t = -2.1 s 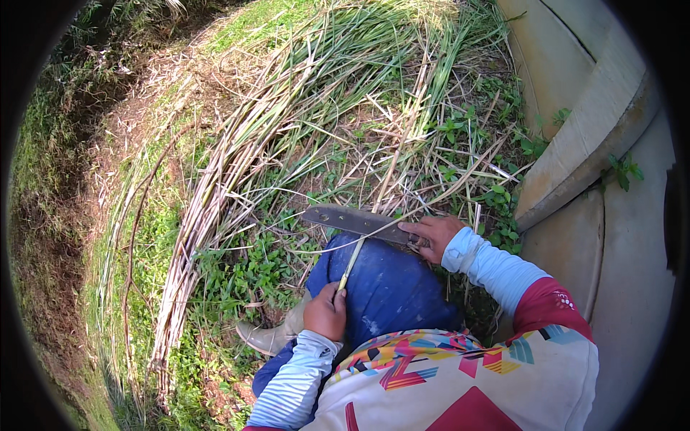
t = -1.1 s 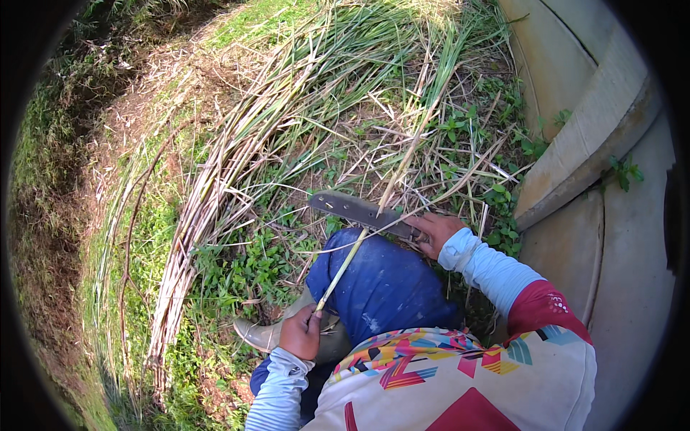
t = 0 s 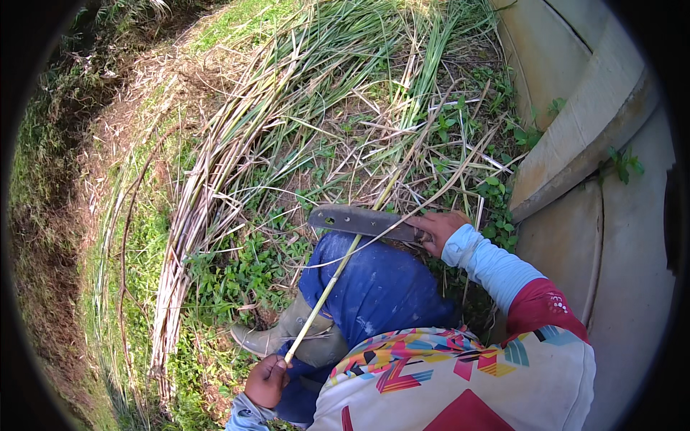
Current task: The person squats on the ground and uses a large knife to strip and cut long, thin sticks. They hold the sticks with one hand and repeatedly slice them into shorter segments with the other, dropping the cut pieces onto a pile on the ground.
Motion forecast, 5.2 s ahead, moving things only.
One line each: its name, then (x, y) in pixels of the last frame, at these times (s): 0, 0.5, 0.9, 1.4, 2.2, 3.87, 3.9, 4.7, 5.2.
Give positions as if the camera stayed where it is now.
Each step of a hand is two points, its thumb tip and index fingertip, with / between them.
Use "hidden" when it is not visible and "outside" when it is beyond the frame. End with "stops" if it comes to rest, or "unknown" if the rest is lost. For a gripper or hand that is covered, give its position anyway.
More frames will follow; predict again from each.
large dark machete: (369, 223) (348, 251) (393, 176) (384, 193) (362, 228) (330, 232) (329, 232) (393, 166) (323, 223)
long yellow-green cane stalk: (357, 240) (338, 267) (335, 275) (318, 297) (282, 287) (280, 268) (279, 269) (277, 289) (266, 281)
left hand: (282, 362)/(289, 369) (261, 382)/(263, 378) (251, 384)/(248, 377) (248, 395)/(250, 384) (152, 377)/(180, 378) (157, 386)/(167, 383) (157, 388)/(168, 383) (138, 429)/(158, 421) (142, 417)/(152, 412)
right hand: (428, 241)/(411, 217) (422, 253)/(400, 228) (435, 216)/(434, 196) (430, 224)/(426, 204) (421, 243)/(413, 221) (397, 254)/(391, 237) (395, 254)/(391, 238) (431, 209)/(433, 193) (385, 253)/(382, 235)

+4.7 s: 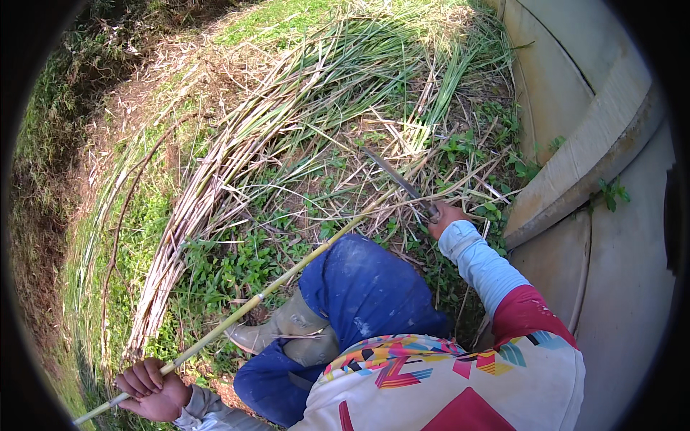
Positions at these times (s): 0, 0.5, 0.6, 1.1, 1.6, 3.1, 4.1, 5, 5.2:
large dark machete: (401, 182) (333, 224) (316, 240) (366, 199) (362, 193) (419, 180) (400, 172) (343, 228) (368, 207)
long yellow-green cane stalk: (280, 281) (270, 272) (264, 271) (263, 272) (266, 282) (285, 275) (285, 278) (304, 274) (305, 271)
left hand: (113, 404)/(138, 398) (119, 392)/(131, 387) (122, 398)/(135, 391) (117, 414)/(139, 415) (115, 417)/(131, 412) (125, 415)/(137, 411) (116, 430)/(128, 428) (105, 411)/(106, 401) (106, 411)/(106, 401)
right hand: (431, 226)/(435, 212) (388, 259)/(387, 242) (381, 265)/(379, 246) (405, 245)/(408, 227) (394, 238)/(398, 223) (427, 218)/(434, 208) (418, 211)/(422, 202) (399, 250)/(395, 234) (411, 236)/(408, 222)

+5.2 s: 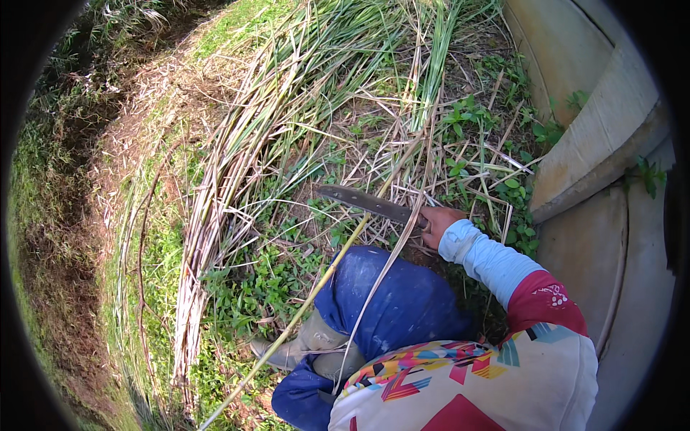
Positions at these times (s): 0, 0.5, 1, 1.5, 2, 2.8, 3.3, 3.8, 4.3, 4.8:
large dark machete: (376, 206) (376, 215) (414, 176) (361, 211) (428, 151) (382, 189) (410, 162) (425, 156) (343, 234) (374, 195)
long yellow-green cane stalk: (323, 281) (330, 289) (319, 294) (298, 287) (299, 283) (307, 281) (298, 288) (301, 291) (301, 292) (295, 310)
left hand: outside outside outside (160, 421)/(169, 415) (158, 425)/(173, 427) outside outside outside outside outside
right hand: (428, 230)/(423, 214) (431, 228)/(428, 215) (448, 210)/(448, 195) (416, 248)/(412, 228) (449, 193)/(452, 182) (425, 222)/(428, 211) (433, 199)/(438, 185) (440, 183)/(445, 176) (399, 248)/(396, 236) (413, 224)/(414, 213)

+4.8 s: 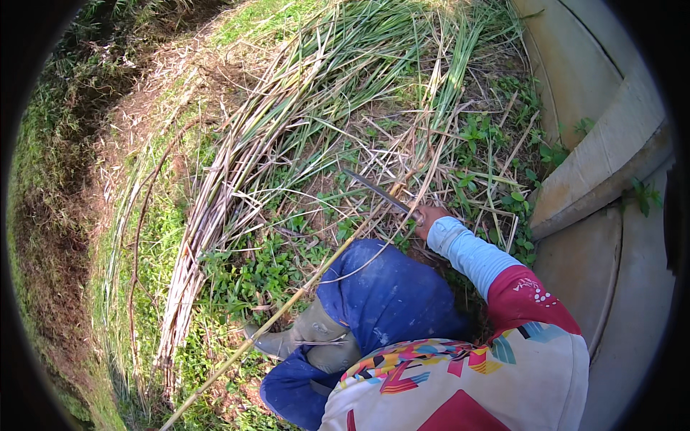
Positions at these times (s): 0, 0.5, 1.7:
large dark machete: (384, 195) (350, 236) (391, 214)
left hand: outside (113, 420)/(117, 420) (107, 417)/(111, 417)
right hand: (419, 227)/(420, 217) (409, 251)/(408, 241) (432, 244)/(431, 229)

